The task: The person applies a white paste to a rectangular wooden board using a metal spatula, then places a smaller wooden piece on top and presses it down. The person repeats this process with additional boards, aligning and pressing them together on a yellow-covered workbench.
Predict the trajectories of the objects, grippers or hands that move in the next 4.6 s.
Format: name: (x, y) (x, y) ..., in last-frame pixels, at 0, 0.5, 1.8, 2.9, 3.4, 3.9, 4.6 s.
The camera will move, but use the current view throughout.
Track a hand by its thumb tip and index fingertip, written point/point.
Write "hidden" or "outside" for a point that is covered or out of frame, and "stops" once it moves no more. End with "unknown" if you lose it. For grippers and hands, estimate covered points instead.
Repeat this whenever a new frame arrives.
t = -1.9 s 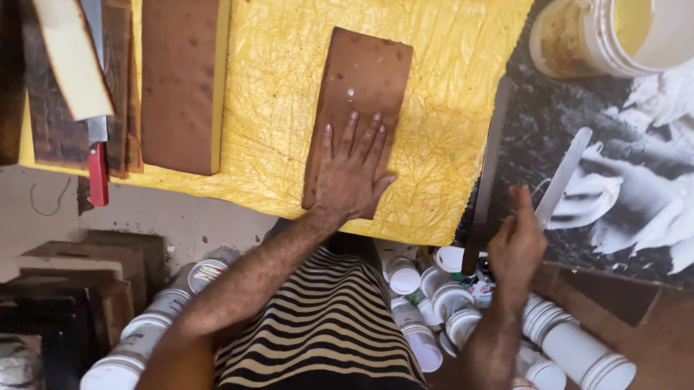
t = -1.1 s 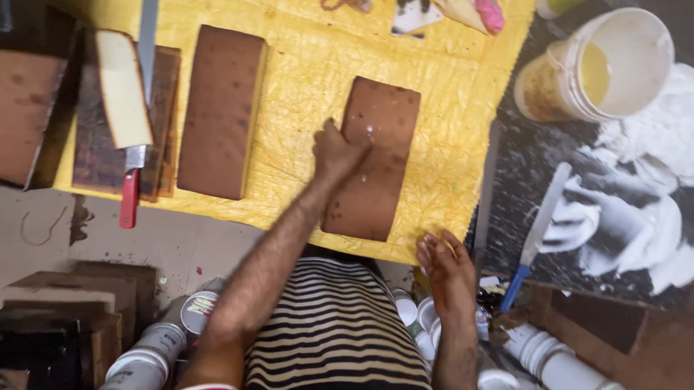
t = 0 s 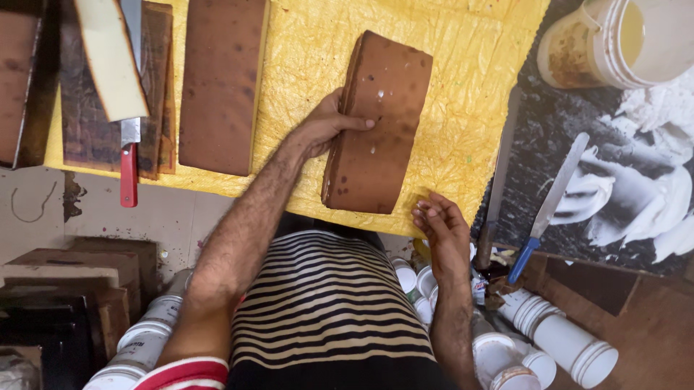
brown rectangular cake slab: (377, 122) (367, 125) (360, 93) (357, 109) (350, 102) (331, 76) (331, 76)
brown rectangular cake slab: (223, 81) (223, 81) (223, 81) (223, 81) (223, 81) (223, 81) (234, 55)
left hand: (369, 123)/(365, 95) (329, 100)/(363, 100) (332, 129)/(300, 83) (410, 99)/(392, 48) (366, 202)/(367, 139) (305, 170)/(285, 106) (239, 58)/(210, 17)
right hand: (430, 210)/(430, 196) (435, 212)/(436, 196) (401, 144)/(408, 115) (403, 162)/(427, 140) (392, 177)/(407, 152) (409, 174)/(422, 153) (324, 174)/(333, 152)

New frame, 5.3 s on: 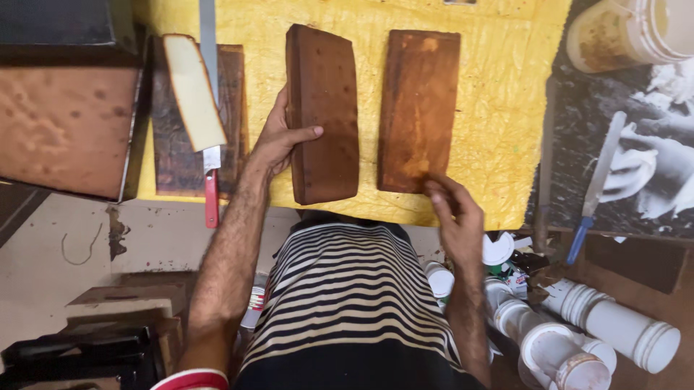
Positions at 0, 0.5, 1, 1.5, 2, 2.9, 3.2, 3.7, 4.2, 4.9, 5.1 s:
brown rectangular cake slab: (419, 112) (419, 112) (419, 114) (408, 125) (412, 137) (406, 130) (401, 126) (395, 125) (310, 105) (303, 108) (304, 107)
brown rectangular cake slab: (323, 114) (453, 128) (481, 116) (464, 130) (476, 142) (479, 137) (469, 130) (475, 134) (483, 140) (544, 134) (502, 162)
left hand: (317, 132)/(300, 81) (493, 180)/(487, 151) (405, 127)/(379, 77) (409, 110)/(384, 68) (459, 100)/(454, 64) (434, 127)/(424, 97) (398, 111)/(372, 113) (405, 116)/(392, 109) (323, 83)/(275, 77) (345, 94)/(300, 63) (352, 102)/(314, 69)
right hand: (430, 197)/(434, 175) (502, 184)/(489, 131) (504, 152)/(507, 128) (481, 143)/(493, 122) (463, 122)/(491, 89) (474, 146)/(480, 121) (492, 140)/(486, 137) (482, 144)/(487, 127) (492, 152)/(493, 130) (531, 168)/(568, 134) (523, 185)/(539, 154)

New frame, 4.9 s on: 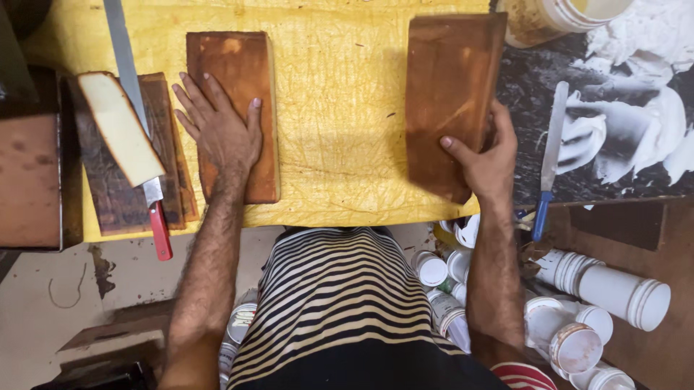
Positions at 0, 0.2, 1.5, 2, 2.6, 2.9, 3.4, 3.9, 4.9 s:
brown rectangular cake slab: (233, 117) (233, 115) (233, 146) stops
brown rectangular cake slab: (452, 106) (416, 141) (414, 146) (416, 165) (402, 169) (404, 172) (408, 170) (410, 169) (407, 157)
long dark-handled knife: hidden hidden (510, 189) (501, 175) (470, 181) (471, 191) (450, 217) (425, 209) (381, 196)
left hand: (257, 98)/(205, 74) (265, 104)/(218, 78) (450, 144)/(429, 79) (450, 213)/(477, 156) (445, 206)/(456, 162) (447, 206)/(457, 164) (451, 206)/(467, 164) (464, 205)/(475, 161) (362, 157)/(334, 129)
right hand: (449, 142)/(477, 102) (446, 160)/(448, 127) (498, 240)/(505, 222) (494, 233)/(477, 233) (473, 217)/(462, 224) (472, 236)/(463, 242) (452, 252)/(445, 256) (427, 244)/(424, 244) (390, 241)/(384, 249)

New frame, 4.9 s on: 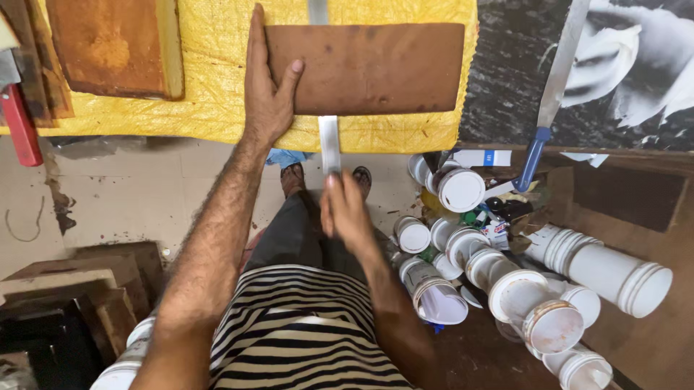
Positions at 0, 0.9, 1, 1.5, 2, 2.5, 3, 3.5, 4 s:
brown rectangular cake slab: (363, 69) (390, 50) (380, 38) outside outside stops
pale cut cake layer: hidden hidden hidden (359, 74) (359, 74) (361, 62) (335, 59) (327, 57) (322, 75)
blue-handled metal spatula: (554, 92) (554, 92) (554, 92) (554, 92) (566, 65) (669, 135) (517, 125) (390, 100) outside
long dark-handled knife: (327, 119) (387, 198) (494, 154) (503, 61) (497, 46) stops
left hand: (302, 60)/(260, 11) (340, 70)/outside (345, 70)/outside outside outside (378, 51)/(296, 24) (379, 60)/(295, 29) (255, 84)/(200, 65) (287, 128)/(252, 101)
right hand: (332, 174)/(324, 184) (432, 271)/(429, 258) (483, 257)/(474, 256) (465, 147)/(485, 148) (530, 148)/(565, 113) (645, 178)/(664, 155) (529, 161)/(536, 133) (437, 140)/(419, 111) (668, 194)/(692, 175)

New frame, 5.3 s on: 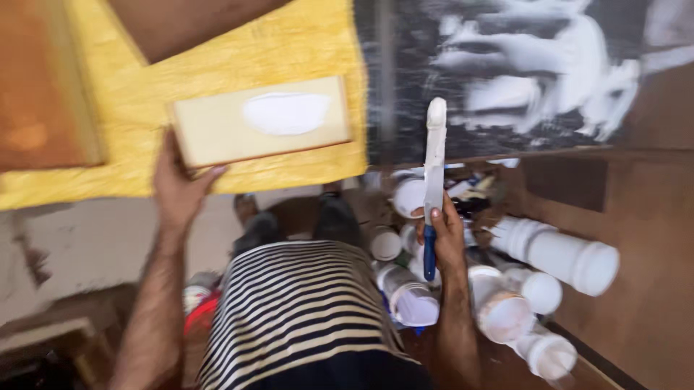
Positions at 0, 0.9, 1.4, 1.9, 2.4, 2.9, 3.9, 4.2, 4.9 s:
pale cut cake layer: (262, 122) (245, 118) (263, 115) (257, 115) (257, 115) (256, 112) (247, 114) (255, 114) (246, 111)
blue-handled metal spatula: (434, 186) (326, 158) (227, 184) (338, 162) (363, 154) (289, 183) (356, 141) (227, 178) (194, 170)
left hand: (223, 165)/(165, 127) (205, 162)/(157, 119) (211, 167)/(154, 119) (209, 164)/(155, 119) (209, 165)/(160, 124) (208, 161)/(163, 121) (203, 161)/(156, 119) (208, 161)/(160, 119) (204, 160)/(149, 119)
right hand: (433, 208)/(436, 187) (314, 200)/(321, 170) (262, 221)/(262, 195) (338, 202)/(345, 176) (365, 201)/(368, 172) (314, 208)/(309, 182) (355, 180)/(363, 157) (260, 210)/(260, 182) (237, 222)/(237, 194)

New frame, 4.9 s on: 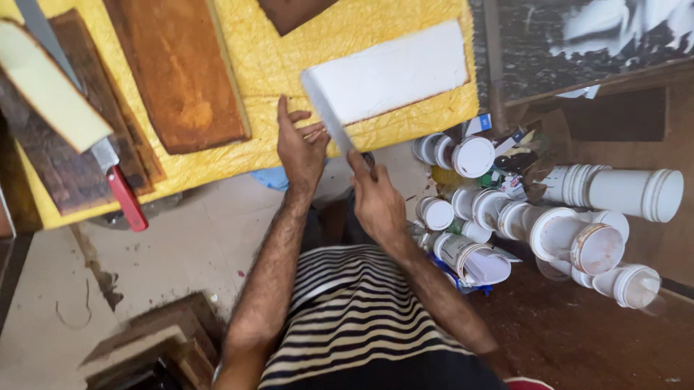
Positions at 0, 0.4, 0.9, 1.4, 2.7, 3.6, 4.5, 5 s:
brown rectangular cake slab: (293, 12) (293, 12) (293, 12) (293, 12) outside (399, 72) outside outside
blue-handled metal spatula: (342, 135) (491, 109) (461, 107) (396, 154) hidden (544, 23) hidden hidden
left hand: (328, 135)/(284, 101) (333, 135)/(289, 100) (329, 136)/(289, 101) (320, 140)/(282, 108) (285, 3)/outside (329, 92)/(308, 80) outside (79, 108)/(45, 118)
right hand: (365, 187)/(366, 160) (474, 152)/(483, 125) (451, 160)/(456, 135) (424, 183)/(422, 161) outside (455, 47)/(453, 27) outside (460, 40)/(459, 31)

